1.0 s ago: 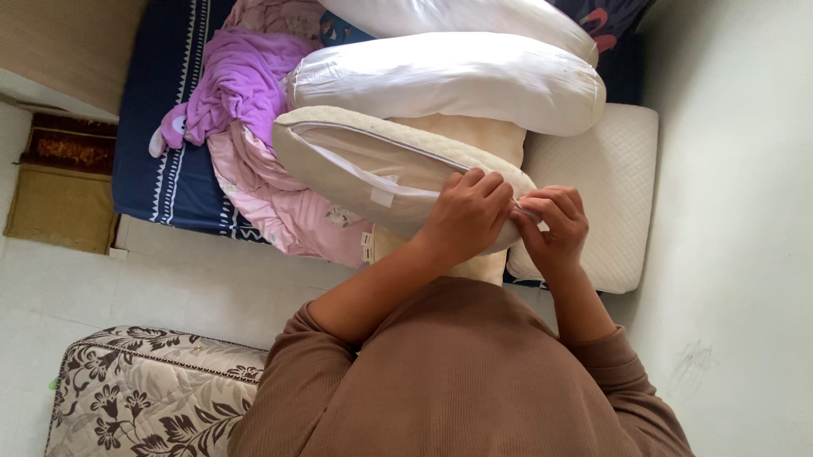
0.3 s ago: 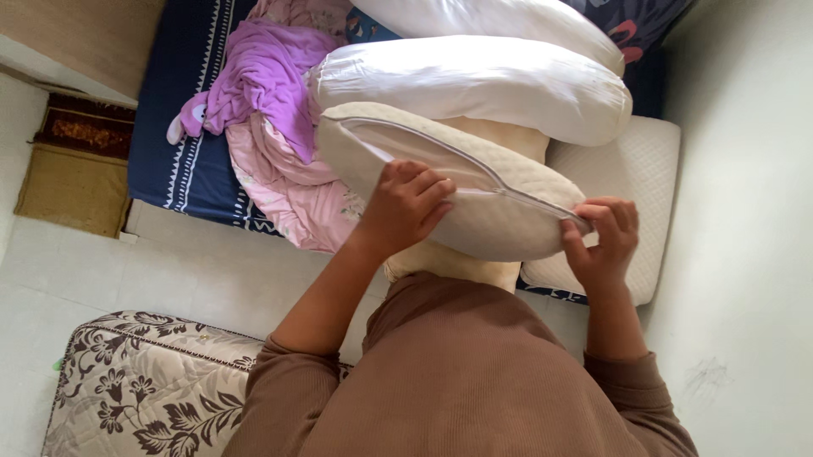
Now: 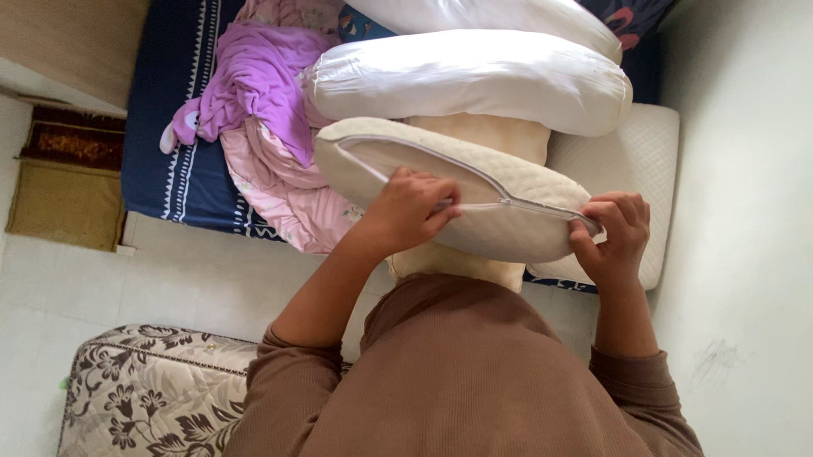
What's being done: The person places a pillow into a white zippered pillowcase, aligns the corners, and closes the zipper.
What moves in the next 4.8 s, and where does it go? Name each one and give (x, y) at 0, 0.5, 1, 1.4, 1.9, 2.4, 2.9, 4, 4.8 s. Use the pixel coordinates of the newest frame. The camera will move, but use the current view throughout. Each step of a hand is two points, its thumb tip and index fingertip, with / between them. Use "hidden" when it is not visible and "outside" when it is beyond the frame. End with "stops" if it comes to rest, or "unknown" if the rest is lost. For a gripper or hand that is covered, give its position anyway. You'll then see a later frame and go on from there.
cream quilted pillow with zippered cover: (457, 190) (465, 190) (453, 193) (447, 195) (445, 197) (452, 196) (446, 192) (424, 195) (425, 193)
left hand: (460, 214)/(449, 203) (430, 208)/(425, 184) (374, 179)/(364, 173) (444, 199)/(443, 184) (491, 209)/(485, 207) (402, 178)/(400, 168) (380, 183)/(375, 176) (404, 196)/(397, 182) (341, 157)/(337, 157)
right hand: (578, 220)/(587, 216) (586, 230)/(590, 229) (574, 229)/(578, 229) (569, 238)/(573, 234) (563, 238)/(569, 235) (580, 231)/(584, 232) (454, 219)/(467, 188) (417, 198)/(425, 196) (427, 195)/(436, 198)

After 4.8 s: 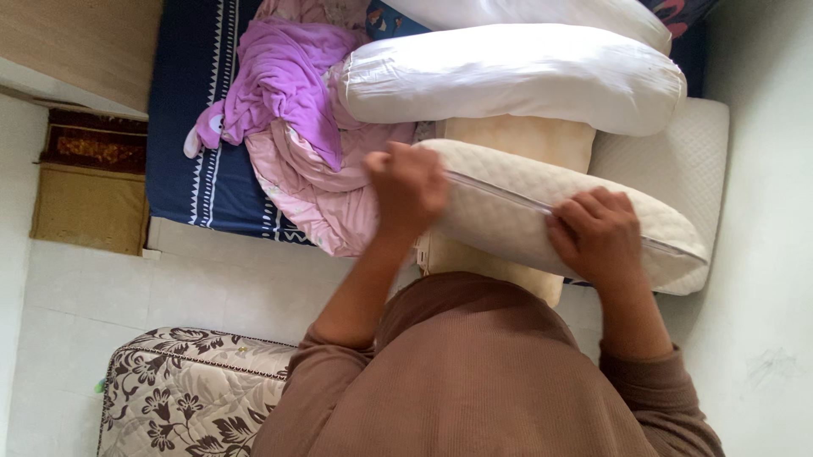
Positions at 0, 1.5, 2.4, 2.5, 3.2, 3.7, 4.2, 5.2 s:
cream quilted pillow with zippered cover: (549, 213) outside (714, 255) (713, 249) (699, 189) (698, 195) (689, 197) (689, 197)
left hand: (448, 173)/(443, 173) (551, 263)/(546, 233) (639, 241)/(600, 234) (642, 218)/(598, 217) (657, 166)/(614, 151) (642, 169)/(619, 155) (555, 238)/(575, 225) (628, 162)/(634, 149)
right hand: (548, 214)/(559, 218) outside (733, 351)/(704, 339) (729, 345)/(700, 336) (685, 277)/(672, 288) (661, 278)/(652, 275) (635, 284)/(633, 292) (604, 317)/(592, 316)

